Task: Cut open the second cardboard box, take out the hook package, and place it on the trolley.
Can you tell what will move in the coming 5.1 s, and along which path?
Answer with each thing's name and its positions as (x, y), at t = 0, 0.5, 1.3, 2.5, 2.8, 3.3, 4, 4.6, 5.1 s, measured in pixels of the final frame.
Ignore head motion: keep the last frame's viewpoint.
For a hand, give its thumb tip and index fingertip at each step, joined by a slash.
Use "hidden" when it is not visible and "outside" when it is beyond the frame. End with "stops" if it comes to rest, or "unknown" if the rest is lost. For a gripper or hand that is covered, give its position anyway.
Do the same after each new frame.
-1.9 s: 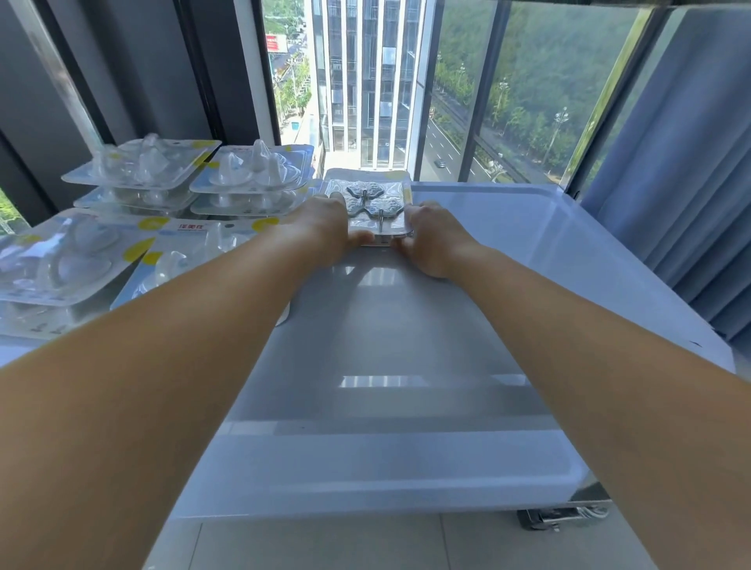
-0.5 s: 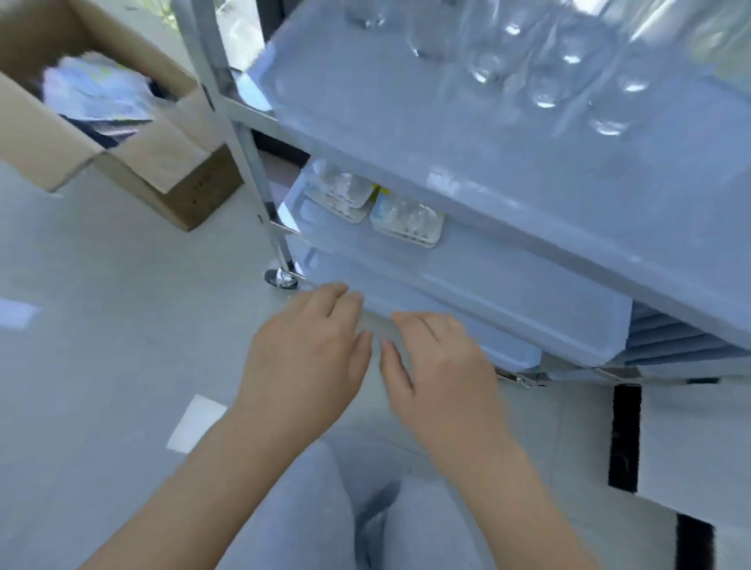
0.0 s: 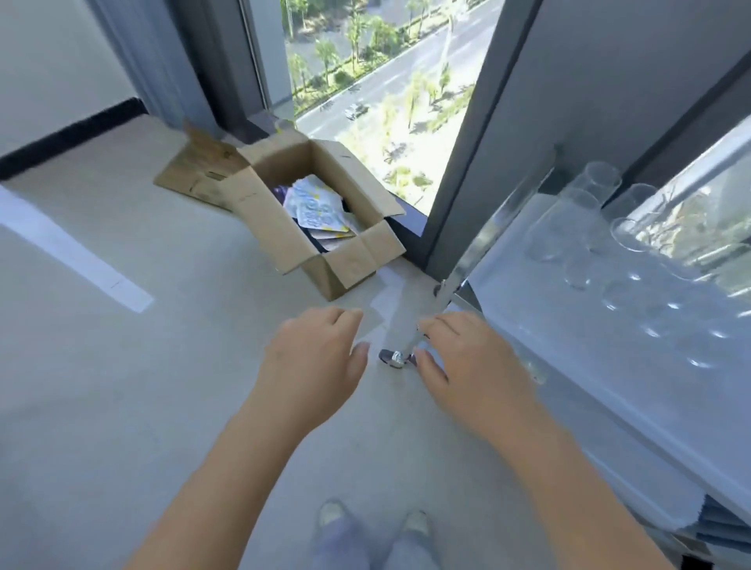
green hexagon hook packs: hidden (302, 197) (302, 197) (302, 188) (306, 163) (319, 201) (305, 169) (308, 156) (311, 198)
left hand: (362, 341)/(344, 341) (293, 210)/(288, 209) (287, 156)/(286, 160) (302, 182)/(300, 183) (289, 158)/(288, 156) (310, 189)/(311, 181) (287, 159)/(288, 156) (295, 154)/(301, 161) (300, 188)/(305, 192)
right hand: (426, 342)/(429, 342) (331, 210)/(335, 216) (289, 180)/(291, 175) (303, 194)/(300, 200) (305, 178)/(300, 181) (320, 207)/(317, 204) (308, 180)/(307, 179) (309, 156)/(326, 166) (306, 214)/(312, 208)

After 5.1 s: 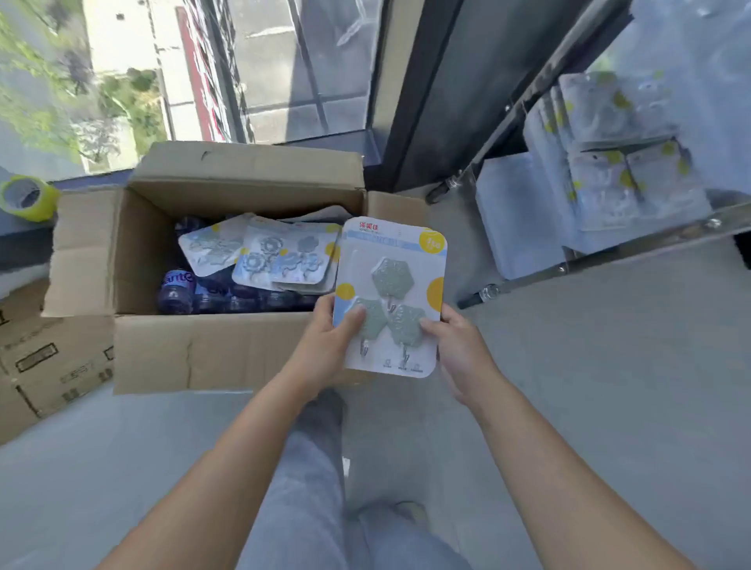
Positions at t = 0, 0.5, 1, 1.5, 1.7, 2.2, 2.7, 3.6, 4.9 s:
green hexagon hook packs: (388, 297) outside outside outside outside outside (746, 207) (745, 207) outside
left hand: (361, 303)/(356, 297) (685, 434)/(686, 427) outside outside outside outside/(741, 204) (744, 223)/(703, 211) (732, 224)/(707, 208) outside
right hand: (418, 326)/(405, 308) (742, 460)/outside outside outside outside outside (750, 200)/outside (724, 224)/(737, 183) outside

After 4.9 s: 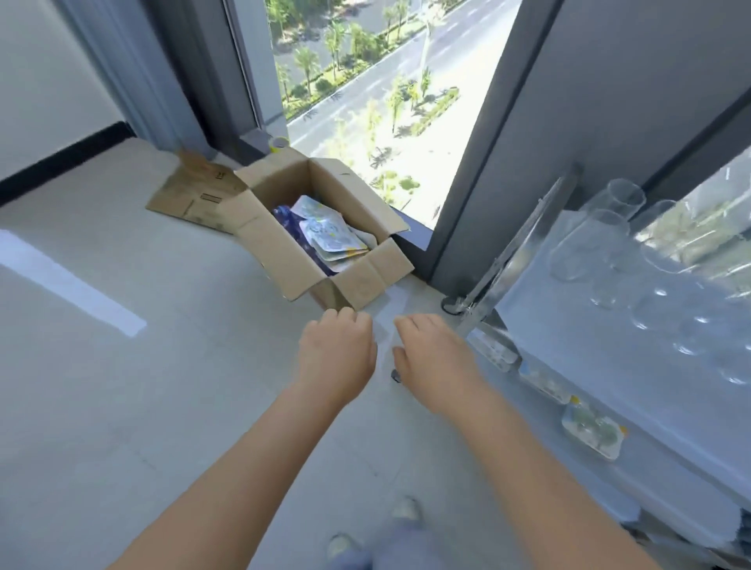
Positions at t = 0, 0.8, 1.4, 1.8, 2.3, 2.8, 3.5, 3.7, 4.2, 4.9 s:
green hexagon hook pack: (312, 209) (312, 209) (312, 209) (312, 209) (310, 195) (318, 203) (320, 217) (318, 216) (305, 202) (299, 191)
blue flower hook pack: (364, 237) (364, 237) (364, 237) (364, 237) (364, 237) (364, 237) (364, 240) (358, 237) (325, 230) (326, 224)
left hand: (355, 365)/(350, 356) (283, 142)/(281, 144) (290, 183)/(285, 185) (305, 206)/(296, 202) (298, 196)/(296, 194) (307, 196)/(309, 204) (313, 220)/(316, 214) (312, 218)/(314, 213) (298, 204)/(301, 201) (290, 195)/(294, 188)
right hand: (395, 332)/(396, 323) (303, 161)/(304, 160) (295, 186)/(294, 186) (293, 206)/(293, 209) (301, 200)/(298, 208) (319, 208)/(318, 206) (361, 238)/(361, 240) (353, 239)/(353, 238) (330, 236)/(328, 233) (339, 228)/(333, 226)

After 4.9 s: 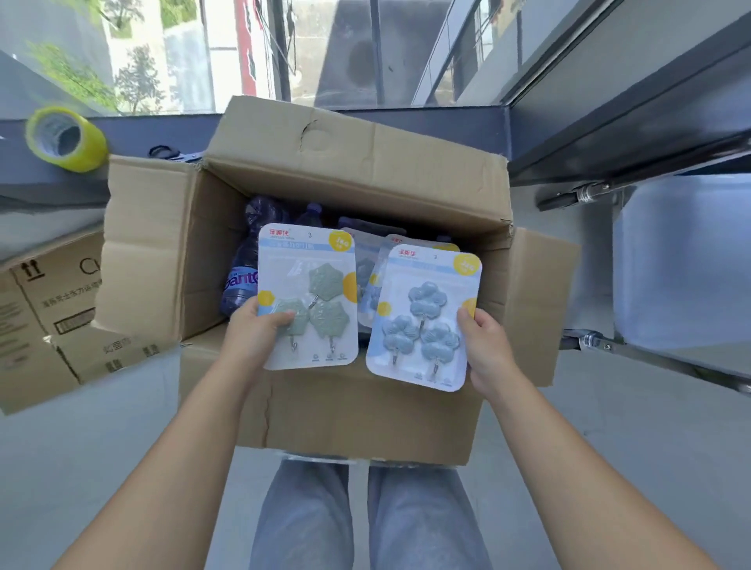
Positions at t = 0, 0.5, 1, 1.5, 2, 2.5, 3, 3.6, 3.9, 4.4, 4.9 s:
green hexagon hook pack: (307, 296) (418, 384) outside outside outside outside outside outside outside outside outside
blue flower hook pack: (424, 317) (542, 452) outside outside outside outside outside outside outside outside outside
left hand: (294, 315)/(290, 299) (410, 414)/(416, 391) outside outside outside outside outside outside outside outside outside
right hand: (455, 307)/(445, 316) (593, 437)/(564, 444) outside outside outside outside outside outside outside outside outside

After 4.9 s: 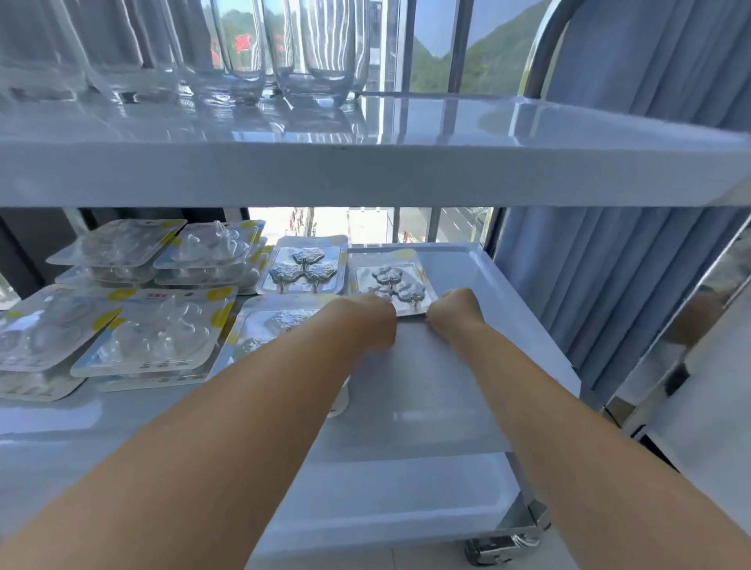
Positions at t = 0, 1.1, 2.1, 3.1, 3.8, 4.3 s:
green hexagon hook pack: (272, 329) (295, 342) (314, 254) hidden hidden hidden
blue flower hook pack: (391, 282) (350, 281) (350, 281) (350, 281) hidden hidden
left hand: (382, 326)/(374, 331) (300, 405)/(315, 331) (268, 277)/(301, 258) (8, 442)/(46, 381) unknown
right hand: (437, 314)/(438, 309) (321, 368)/(323, 376) (335, 265)/(339, 267) (25, 524)/(33, 472) unknown

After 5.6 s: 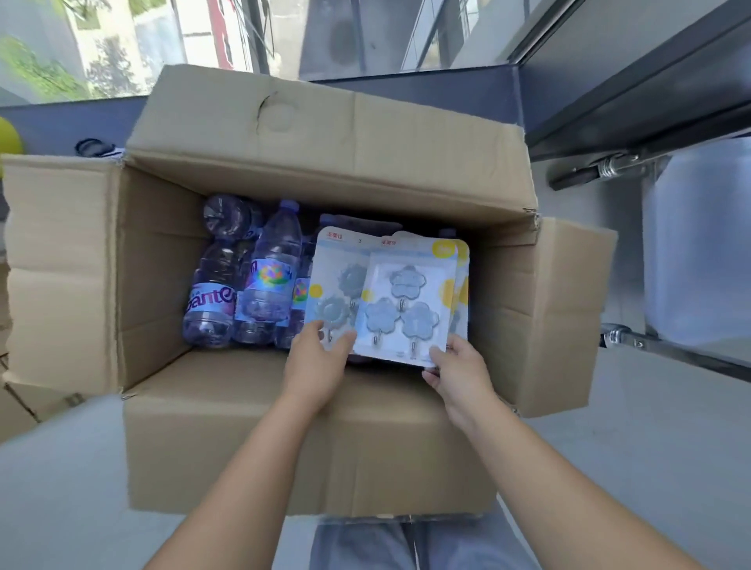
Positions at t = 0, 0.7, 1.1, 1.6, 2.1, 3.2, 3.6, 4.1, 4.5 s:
blue flower hook pack: (339, 286) (337, 330) (300, 327) (295, 292) hidden hidden hidden hidden hidden
blue flower hook pack: (406, 302) (418, 294) (459, 291) (365, 372) (409, 413) outside outside outside outside
left hand: (351, 327)/(321, 314) (339, 332)/(337, 323) (306, 337)/(307, 331) (305, 331)/(362, 340) (397, 403)/(406, 405) outside outside outside outside
right hand: (431, 351)/(429, 349) (426, 327)/(440, 332) (487, 332)/(489, 330) (427, 391)/(426, 396) (469, 430)/(445, 404) outside outside outside outside

